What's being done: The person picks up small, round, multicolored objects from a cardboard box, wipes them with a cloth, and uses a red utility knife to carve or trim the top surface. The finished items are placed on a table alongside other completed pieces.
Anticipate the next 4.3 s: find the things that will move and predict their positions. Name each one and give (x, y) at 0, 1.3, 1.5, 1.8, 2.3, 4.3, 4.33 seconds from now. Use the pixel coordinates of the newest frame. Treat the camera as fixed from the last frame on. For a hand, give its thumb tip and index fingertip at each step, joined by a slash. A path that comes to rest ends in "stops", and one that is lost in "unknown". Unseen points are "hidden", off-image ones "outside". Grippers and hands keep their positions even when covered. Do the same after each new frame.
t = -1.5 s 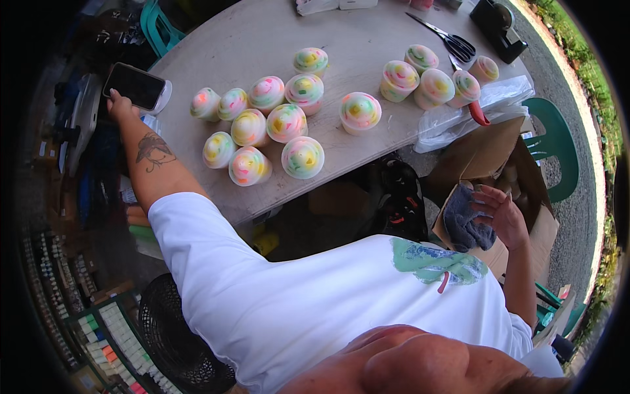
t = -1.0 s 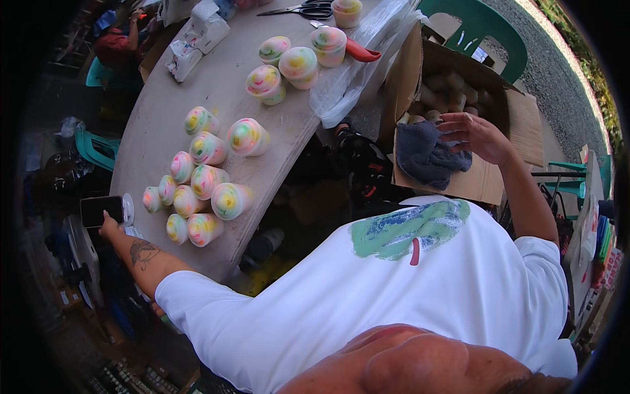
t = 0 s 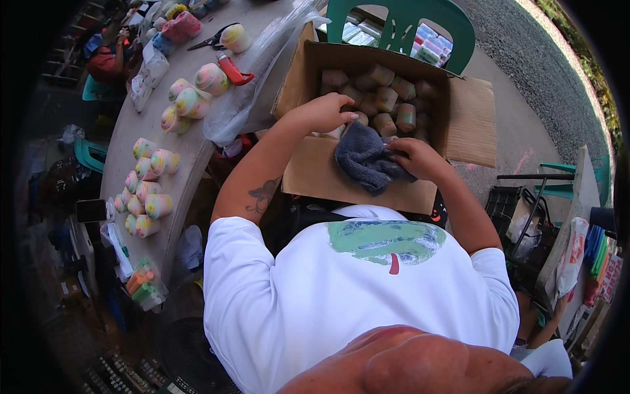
dark gray cloth: (369, 158) (375, 161) (393, 117) (383, 106) (362, 114) (344, 130) (342, 128)
multicolored swirl-top candle: (235, 38) (258, 43) (340, 83) (377, 117) hidden (339, 88) (340, 87)
left hand: (355, 117)/(350, 105) (234, 26)/(265, 24) (318, 57)/(342, 62) (367, 91)/(382, 100) (346, 87)/(364, 89) (336, 84)/(355, 70) (337, 85)/(358, 71)
right hand: (392, 160)/(387, 147) (377, 140)/(372, 133) (438, 105)/(427, 91) (381, 105)/(382, 87) (360, 134)/(351, 101) (379, 95)/(377, 56) (370, 98)/(372, 58)

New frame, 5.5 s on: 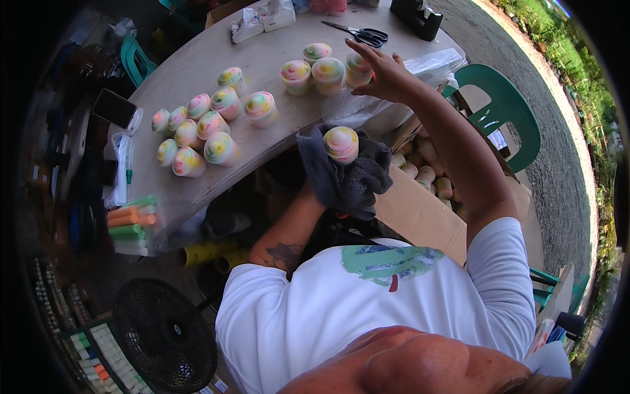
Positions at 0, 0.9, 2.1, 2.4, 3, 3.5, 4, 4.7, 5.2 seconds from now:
dark gray cloth: (345, 177) (322, 183) (269, 183) (266, 170) (268, 156) (273, 155) (283, 155) (285, 172) (265, 165)
multicolored swirl-top candle: (341, 144) (324, 158) (235, 107) stops
multicolored swirl-top candle: (358, 69) (358, 69) (358, 69) (285, 91) (278, 84) (272, 78) stops
multicolored swirl-top candle: (225, 101) (225, 101) (225, 101) (225, 101) (225, 101) (221, 94) (280, 91) (296, 154) (262, 103)
left hand: (365, 159)/(350, 137) (346, 163)/(341, 148) (265, 160)/(280, 154) (262, 141)/(274, 132) (251, 133)/(269, 122) (272, 137)/(285, 124) (267, 126)/(284, 116) (311, 156)/(305, 129) (235, 144)/(255, 133)
right hand: (355, 86)/(353, 45) (343, 90)/(341, 70) (296, 129)/(304, 87) (292, 115)/(303, 93) (242, 93)/(233, 72) (225, 109)/(219, 82) (277, 95)/(277, 52) (304, 166)/(272, 131) (263, 121)/(262, 83)

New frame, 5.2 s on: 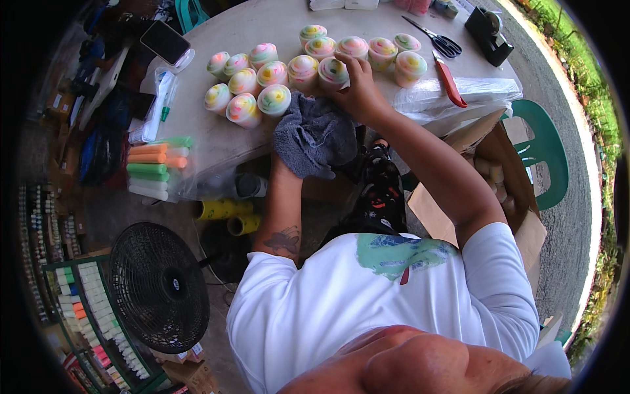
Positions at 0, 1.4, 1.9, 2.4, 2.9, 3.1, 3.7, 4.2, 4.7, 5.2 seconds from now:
dark gray cloth: (315, 136) (466, 174) (451, 175) (457, 179) (466, 185) (456, 178) (455, 180) (457, 176) (464, 177) (451, 172)
left hand: (289, 108)/(312, 102) (484, 190)/(487, 185) (468, 188)/(462, 181) (475, 146)/(486, 170) (482, 185)/(486, 180) (474, 193)/(485, 182) (479, 190)/(480, 177) (479, 184)/(485, 171) (486, 188)/(489, 172) (473, 181)/(478, 167)
right hand: (326, 92)/(336, 55) (478, 188)/(486, 175) (475, 185)/(481, 181) (491, 186)/(498, 177) (514, 180)/(500, 175) (481, 175)/(484, 168) (481, 182)/(484, 175) (488, 163)/(481, 163) (504, 186)/(490, 174) (484, 155)/(476, 157)

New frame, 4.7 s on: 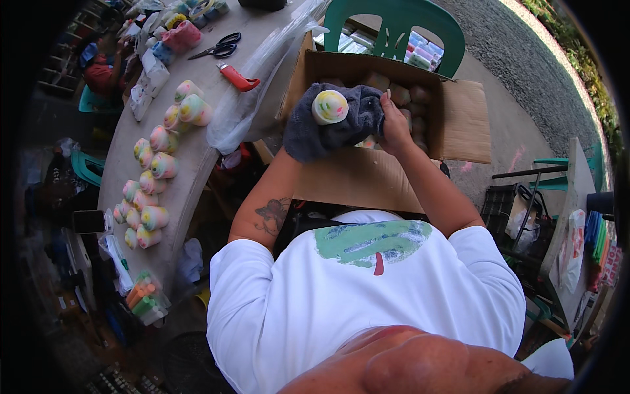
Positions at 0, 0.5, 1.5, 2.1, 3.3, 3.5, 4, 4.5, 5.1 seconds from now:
dark gray cloth: (330, 126) (319, 132) (316, 143) (312, 143) (320, 143) (315, 142) (318, 143) (317, 142) (324, 145)
red utility knife: (237, 78) (237, 78) (274, 49) (375, 138) (384, 137) (372, 137) (372, 125) (371, 127) (373, 101)
multicolored swirl-top candle: (330, 106) (331, 116) (331, 130) (333, 131) (322, 121) (323, 117) (332, 121) (328, 118) (332, 125)
left hand: (352, 118)/(345, 99) (344, 120)/(338, 103) (347, 142)/(340, 125) (346, 140)/(336, 124) (359, 141)/(351, 121) (361, 142)/(348, 127) (365, 137)/(345, 114) (366, 141)/(347, 119) (322, 105)/(353, 118)
right hand: (383, 92)/(362, 94) (334, 87)/(336, 95) (283, 73)/(278, 56) (394, 150)/(387, 132) (390, 145)/(387, 128) (382, 149)/(375, 130) (384, 136)/(375, 119) (385, 138)/(375, 120) (356, 123)/(354, 104)

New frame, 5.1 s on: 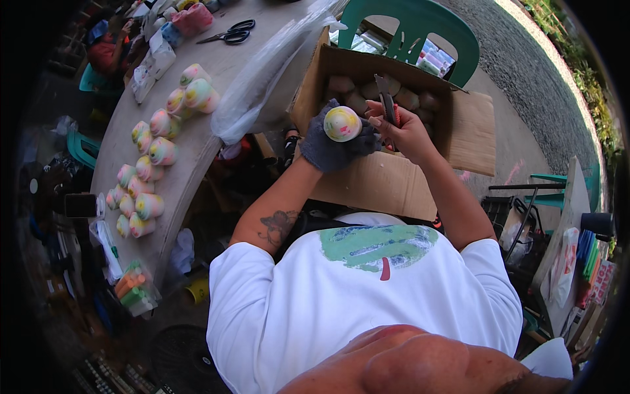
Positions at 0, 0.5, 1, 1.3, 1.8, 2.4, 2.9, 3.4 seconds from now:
dark gray cloth: (333, 144) (335, 135) (342, 136) (334, 129) (336, 136) (335, 136) (332, 133) (333, 124)
red utility knife: (388, 104) (385, 133) (363, 102) (404, 86) (359, 104) (225, 45) (423, 127) (431, 127)
multicolored swirl-top candle: (342, 124) (335, 112) (348, 118) (344, 112) (354, 114) (226, 64) (220, 66) (220, 66)
left hand: (335, 103)/(365, 119) (368, 127)/(359, 111) (379, 125)/(374, 103) (367, 129)/(363, 111) (369, 132)/(368, 113) (357, 128)/(349, 108) (357, 143)/(347, 104) (348, 127)/(347, 98)
right hand: (369, 124)/(367, 106) (375, 127)/(373, 131) (347, 107)/(356, 97) (382, 95)/(394, 99) (350, 123)/(342, 94) (212, 66)/(224, 41) (430, 112)/(415, 116) (436, 128)/(421, 125)

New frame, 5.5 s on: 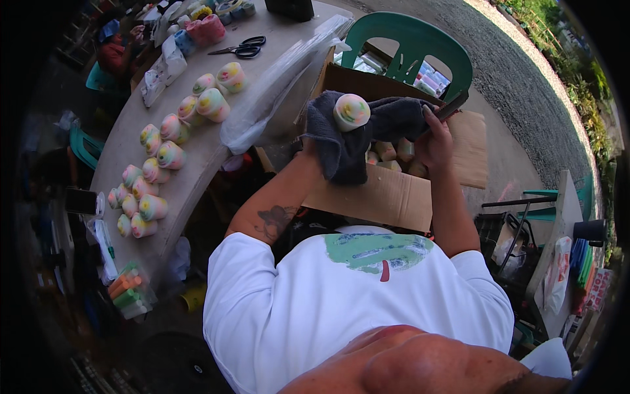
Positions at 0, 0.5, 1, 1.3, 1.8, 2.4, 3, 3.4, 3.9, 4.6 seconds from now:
dark gray cloth: (352, 136) (357, 142) (351, 142) (348, 143) (350, 141) (349, 143) (335, 146) (336, 144) (341, 141) (351, 128)
red utility knife: (448, 109) (409, 87) (398, 119) (370, 127) (405, 100) (376, 82) (330, 26) (403, 109) (389, 101) (390, 122)
multicolored swirl-top candle: (351, 111) (362, 117) (350, 112) (356, 109) (352, 110) (348, 98) (246, 60) stops
multicolored swirl-top candle: hidden hidden hidden hidden hidden hidden hidden hidden (380, 116) (358, 97)
left hand: (371, 119)/(357, 108) (361, 111)/(368, 109) (358, 114)/(365, 112) (379, 124)/(376, 115) (362, 119)/(361, 106) (347, 100)/(364, 103) (344, 140)/(355, 133) (333, 128)/(345, 119) (344, 111)/(355, 114) (381, 107)/(377, 91)
right hand: (426, 113)/(420, 102) (383, 98)/(384, 99) (383, 124)/(386, 112) (365, 124)/(366, 114) (383, 113)/(384, 105) (353, 102)/(355, 77) (317, 47)/(318, 42) (402, 121)/(402, 110) (385, 126)/(389, 106) (382, 126)/(374, 118)

